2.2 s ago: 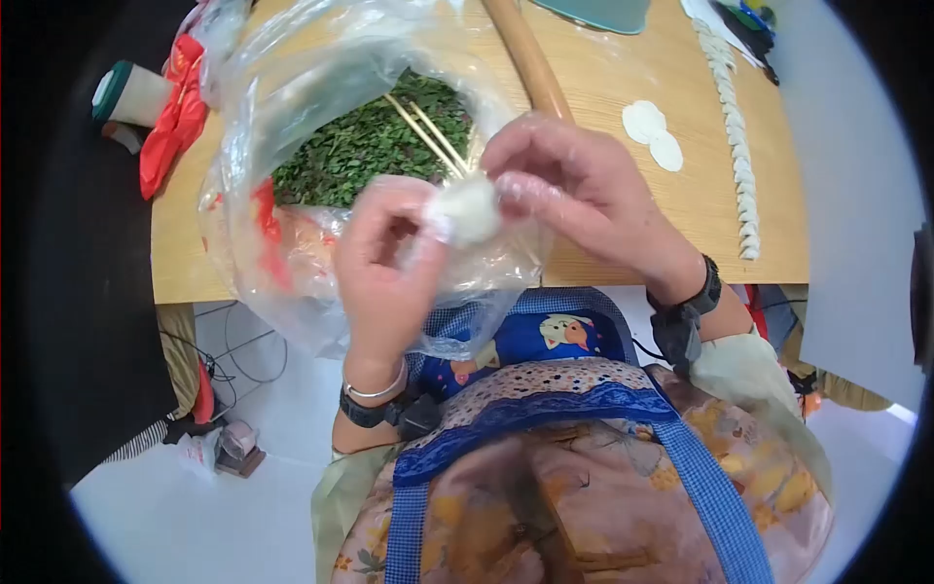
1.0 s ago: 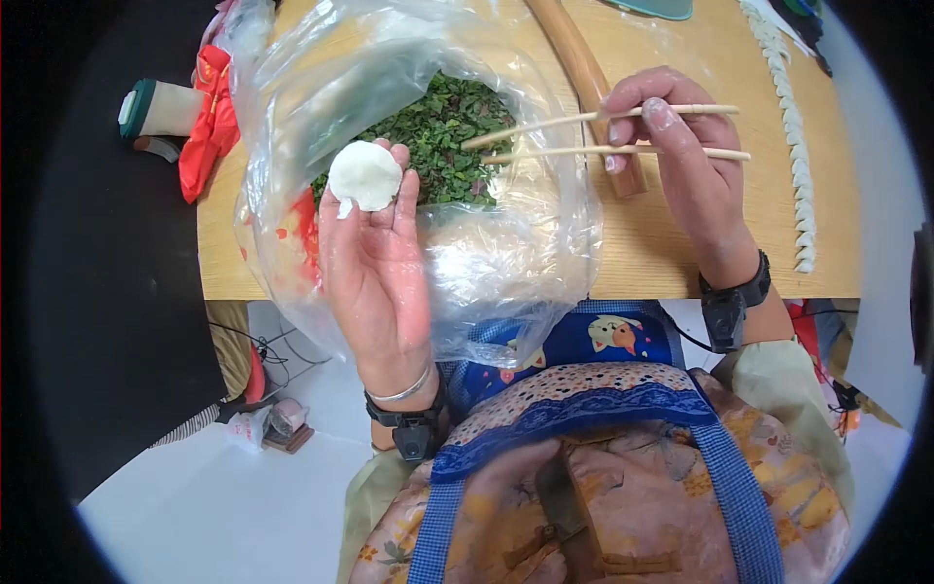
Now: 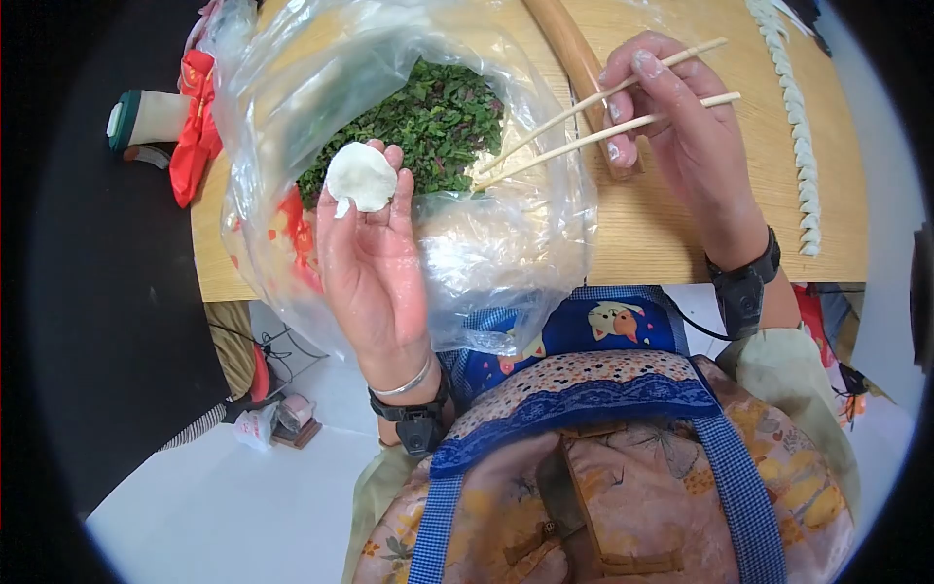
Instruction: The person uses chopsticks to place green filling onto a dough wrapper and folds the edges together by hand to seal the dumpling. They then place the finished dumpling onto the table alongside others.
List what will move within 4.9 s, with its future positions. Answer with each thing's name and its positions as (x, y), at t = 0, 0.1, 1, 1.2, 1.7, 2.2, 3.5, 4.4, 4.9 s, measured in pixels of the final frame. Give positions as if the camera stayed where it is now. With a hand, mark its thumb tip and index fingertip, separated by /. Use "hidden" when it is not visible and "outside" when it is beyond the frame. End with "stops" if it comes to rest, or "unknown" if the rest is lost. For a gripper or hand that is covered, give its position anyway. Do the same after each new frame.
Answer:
white dumpling wrapper: (360, 177) hidden hidden hidden (362, 181) hidden (404, 166) (376, 175) (376, 171)
pair of wooden chopsticks: (606, 115) (602, 118) (582, 111) (570, 124) (573, 124) (569, 119) (594, 103) (612, 104) (606, 113)
right hand: (641, 57)/(606, 83) (625, 67)/(595, 92) (611, 85)/(578, 91) (597, 100)/(564, 105) (585, 104)/(559, 107) (588, 97)/(558, 100) (653, 84)/(609, 76) (641, 65)/(611, 74) (621, 75)/(597, 88)

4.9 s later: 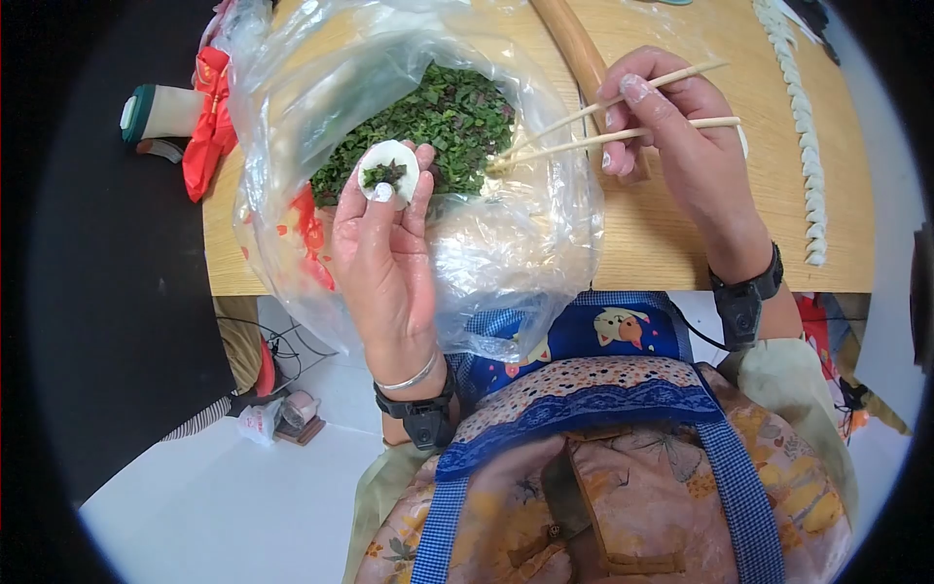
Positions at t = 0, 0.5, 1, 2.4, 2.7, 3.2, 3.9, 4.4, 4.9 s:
white dumpling wrapper: (388, 172) (394, 174) (426, 174) (420, 164) (424, 164) (430, 167) (460, 175) (454, 176) (435, 180)
pair of wooden chopsticks: (613, 120) (595, 122) (595, 118) (462, 111) stops
left hand: (385, 184)/(386, 149) (384, 190)/(387, 152) (394, 185)/(418, 146) (369, 184)/(406, 127) (381, 188)/(410, 130) (380, 190)/(405, 135) (410, 191)/(435, 140) (420, 187)/(434, 138) (439, 199)/(426, 140)
right hand: (627, 83)/(604, 96) (606, 94)/(582, 103) (649, 87)/(612, 91) (485, 199)/(477, 170) (465, 204)/(467, 179) (479, 194)/(482, 172) (492, 144)/(491, 124) (490, 154)/(468, 136) (484, 199)/(478, 182)

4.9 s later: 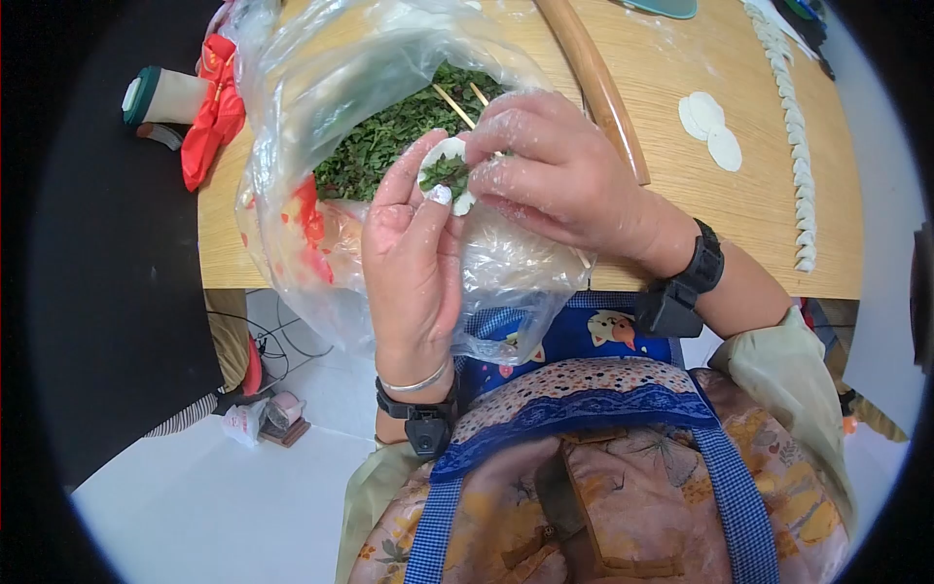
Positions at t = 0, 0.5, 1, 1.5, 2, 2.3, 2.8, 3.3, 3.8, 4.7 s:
white dumpling wrapper: (447, 174) (457, 179) (472, 187) (467, 184) (453, 188) (452, 189) (454, 191) (459, 194) (466, 197) (463, 190)
left hand: (449, 192)/(438, 135) (449, 187)/(449, 136) (461, 184)/(473, 143) (462, 189)/(463, 153) (445, 195)/(445, 161) (450, 197)/(448, 163) (452, 198)/(446, 163) (463, 205)/(459, 168) (471, 208)/(463, 170) (465, 209)/(451, 161)
right hand: (493, 195)/(491, 176) (492, 192)/(495, 173) (494, 182)/(495, 163) (496, 193)/(504, 157) (492, 212)/(509, 181) (499, 204)/(505, 179) (496, 210)/(506, 182) (492, 207)/(497, 184) (490, 219)/(497, 183) (495, 221)/(500, 187)

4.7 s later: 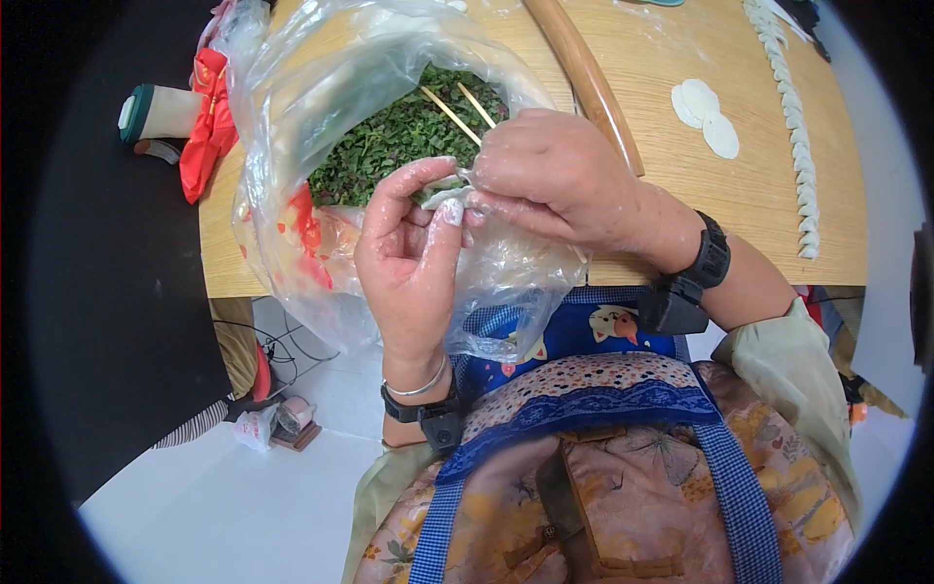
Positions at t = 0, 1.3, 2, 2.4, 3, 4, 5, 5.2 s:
white dumpling wrapper: (450, 191) (454, 193) (449, 187) (431, 166) (363, 172) (377, 179) (446, 141) (439, 158)
left hand: (453, 210)/(437, 163) (465, 213)/(439, 161) (461, 203)/(432, 156) (425, 181)/(399, 138) (355, 192)/(326, 156) (370, 197)/(347, 160) (471, 174)/(454, 120) (473, 183)/(445, 126)
right hand: (483, 221)/(487, 187) (485, 200)/(485, 178) (487, 195)/(488, 169) (482, 187)/(474, 141) (456, 261)/(455, 253) (424, 116)/(429, 98) (487, 161)/(485, 138) (491, 180)/(474, 161)

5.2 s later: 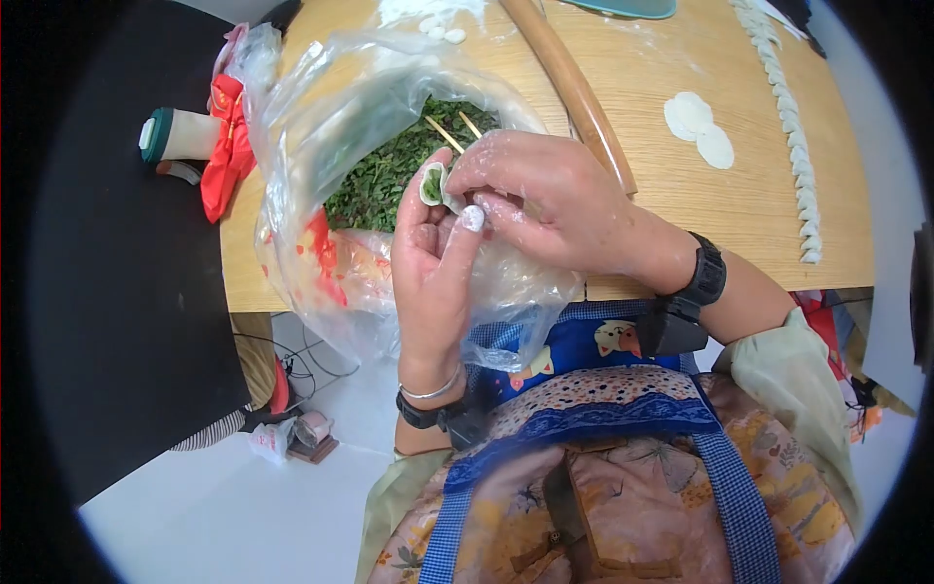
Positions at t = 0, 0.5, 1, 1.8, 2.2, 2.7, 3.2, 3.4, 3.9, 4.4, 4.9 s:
white dumpling wrapper: (439, 187) (462, 204) (460, 218) (449, 209) (445, 207) (441, 210) (439, 212) (440, 212) (445, 215) (451, 213) (453, 218)
left hand: (470, 209)/(445, 155) (467, 221)/(461, 186) (470, 220)/(454, 176) (451, 218)/(445, 179) (452, 213)/(443, 179) (444, 213)/(436, 189) (442, 215)/(439, 188) (444, 213)/(439, 189) (453, 217)/(447, 189) (464, 216)/(453, 190) (467, 215)/(453, 191)
right hand: (486, 205)/(470, 189) (501, 192)/(474, 171) (501, 214)/(461, 194) (493, 212)/(466, 186) (493, 214)/(463, 187) (491, 215)/(480, 179) (484, 205)/(484, 191) (482, 209)/(477, 189) stops

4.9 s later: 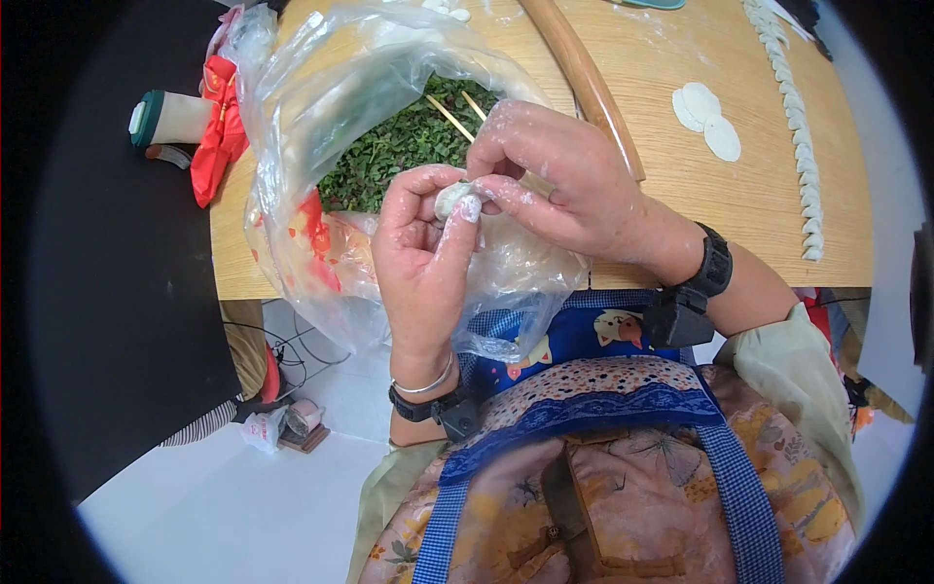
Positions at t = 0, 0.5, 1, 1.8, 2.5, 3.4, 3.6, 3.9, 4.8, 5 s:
white dumpling wrapper: (458, 199) (460, 199) (461, 201) (474, 197) (512, 239) (479, 207) (475, 205) (467, 197) (456, 196) (442, 193)
left hand: (474, 196)/(458, 171) (474, 202)/(459, 173) (478, 209)/(461, 176) (468, 205)/(468, 182) (495, 231)/(506, 212) (468, 210)/(472, 186) (467, 204)/(465, 184) (462, 201)/(461, 181) (448, 197)/(453, 180) (442, 193)/(444, 174)
right hand: (492, 194)/(492, 171) (490, 194)/(491, 171) (487, 192)/(488, 171) (485, 179)/(501, 179) (489, 187)/(519, 196) (481, 184)/(507, 188) (484, 191)/(503, 192) stops

